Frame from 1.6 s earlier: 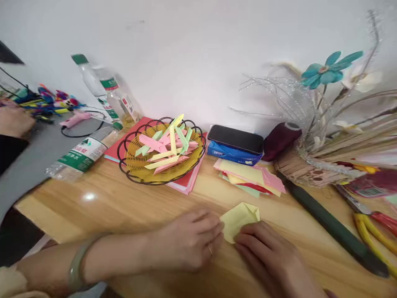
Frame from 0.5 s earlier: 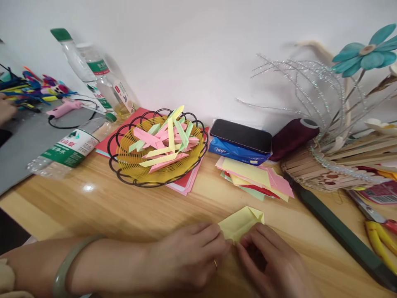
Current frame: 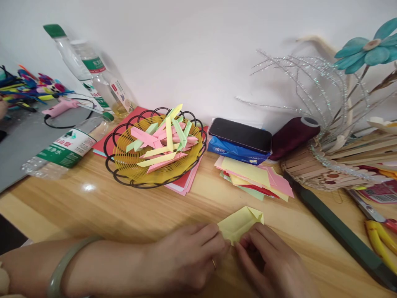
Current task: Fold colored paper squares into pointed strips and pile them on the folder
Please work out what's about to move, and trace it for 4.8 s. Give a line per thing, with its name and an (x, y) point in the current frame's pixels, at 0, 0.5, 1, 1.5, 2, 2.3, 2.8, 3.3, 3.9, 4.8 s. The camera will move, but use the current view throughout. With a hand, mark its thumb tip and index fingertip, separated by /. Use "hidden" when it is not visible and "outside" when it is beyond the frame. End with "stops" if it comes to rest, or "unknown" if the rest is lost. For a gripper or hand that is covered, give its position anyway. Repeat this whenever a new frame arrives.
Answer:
yellow folded paper: (239, 223) (239, 224) (241, 228) (245, 257) (246, 274) (244, 272) (243, 274) (244, 275) (244, 276) (233, 275)
left hand: (218, 260)/(218, 255) (217, 252)/(220, 250) (215, 248)/(214, 243) (228, 238)/(222, 231) (232, 239)/(230, 235) (232, 237)/(228, 233) (233, 240)/(235, 234) (230, 246)/(233, 240) (226, 251)/(237, 236) (228, 247)/(234, 238)
right hand: (239, 242)/(243, 253) (243, 240)/(245, 250) (264, 291)/(238, 254) (251, 280)/(242, 277) (252, 243)/(246, 238) (259, 254)/(243, 242) (265, 268)/(240, 242) (264, 266)/(238, 243) (259, 264)/(237, 235) (252, 264)/(232, 236)

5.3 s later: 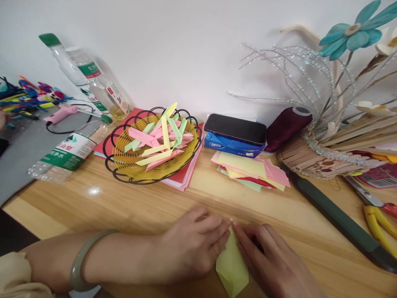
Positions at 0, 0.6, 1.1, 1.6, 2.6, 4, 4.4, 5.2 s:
yellow folded paper: (232, 263) (232, 263) (233, 262) (232, 261) (239, 259) (222, 232) (218, 233) (216, 228)
left hand: (223, 242)/(232, 232) (220, 246)/(231, 231) (221, 245)/(224, 242) (226, 236)/(231, 230) (223, 240)/(225, 236) (201, 232)/(199, 229) (196, 230)/(192, 230) (200, 227)/(195, 229)
right hand: (252, 252)/(229, 226) (255, 255)/(230, 231) (256, 255)/(233, 225) (250, 253)/(231, 232) (253, 249)/(236, 238) (240, 254)/(242, 240) (239, 259)/(232, 242) (233, 247)/(232, 254)

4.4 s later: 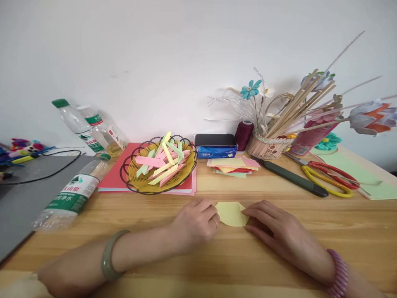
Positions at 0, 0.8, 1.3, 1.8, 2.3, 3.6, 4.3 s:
yellow folded paper: (231, 214) (229, 211) (228, 211) (228, 212) (228, 212) (229, 212) (227, 227)
left hand: (216, 217)/(212, 222) (217, 217)/(215, 219) (218, 216)/(215, 219) (214, 215)/(214, 219) (214, 213)/(213, 218) (212, 222)/(217, 219) (228, 221)/(236, 212)
right hand: (251, 223)/(243, 216) (245, 217)/(246, 226) (243, 216)/(246, 224) (243, 214)/(246, 222) (243, 214)/(246, 222) (264, 239)/(242, 224) (249, 231)/(234, 224)

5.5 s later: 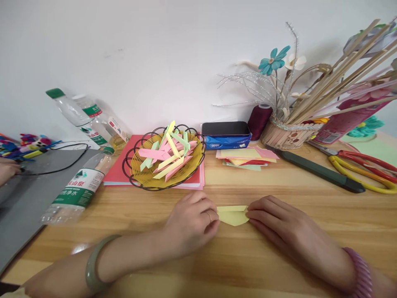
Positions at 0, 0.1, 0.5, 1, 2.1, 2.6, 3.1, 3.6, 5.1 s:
yellow folded paper: (233, 214) (232, 212) (232, 211) (232, 213) (224, 211) (225, 211) (224, 212) (231, 212) (232, 217)
left hand: (220, 216)/(219, 223) (217, 214)/(218, 221) (221, 218)/(219, 219) (218, 212)/(216, 217) (215, 219)/(220, 213) (215, 222)/(219, 218) (213, 224)/(220, 216) (213, 230)/(221, 218) (214, 241)/(223, 229)
right hand: (255, 220)/(248, 221) (254, 219)/(248, 221) (245, 215)/(248, 220) (249, 212)/(250, 220) (250, 228)/(228, 213) (249, 227)/(228, 213) (247, 228)/(228, 215) (246, 214)/(248, 218) (246, 211)/(252, 222)

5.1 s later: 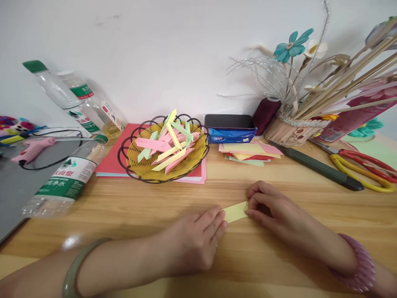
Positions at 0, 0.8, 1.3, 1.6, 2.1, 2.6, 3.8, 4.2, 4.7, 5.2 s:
left hand: (217, 236)/(226, 224) (221, 227)/(235, 217) (223, 227)/(234, 216) (222, 229)/(234, 218) (223, 232)/(235, 222) (231, 229)/(232, 225) (221, 235)/(233, 226) (215, 238)/(235, 235) (230, 235)/(232, 228) (225, 211)/(224, 220)
right hand: (249, 206)/(255, 217) (246, 200)/(249, 208) (246, 201)/(250, 208) (248, 201)/(238, 198) (235, 198)/(236, 199) (235, 197)/(236, 198) (236, 201)/(238, 193) (241, 202)/(241, 195) (263, 218)/(248, 212) (251, 209)/(253, 218)

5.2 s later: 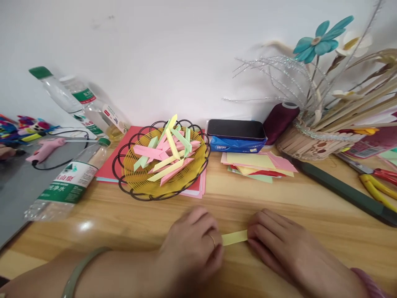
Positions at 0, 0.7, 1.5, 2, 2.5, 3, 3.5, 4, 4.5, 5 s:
yellow folded paper: (234, 238) (234, 236) (242, 234) (234, 238) (233, 242) (226, 247) (227, 250) (235, 257) (167, 168) (167, 168)
left hand: (219, 237)/(218, 247) (218, 231)/(214, 236) (228, 240)/(237, 233) (206, 257)/(217, 242) (206, 253)/(215, 248) (219, 258)/(225, 247) (207, 264)/(206, 254) (210, 254)/(207, 258) (184, 222)/(194, 210) (234, 265)/(227, 262)
right hand: (250, 237)/(253, 247) (246, 226)/(250, 238) (285, 263)/(246, 239) (287, 269)/(255, 234) (288, 265)/(256, 237) (242, 279)/(226, 252) (263, 280)/(244, 252) (275, 285)/(252, 266) (285, 185)/(276, 176) unknown

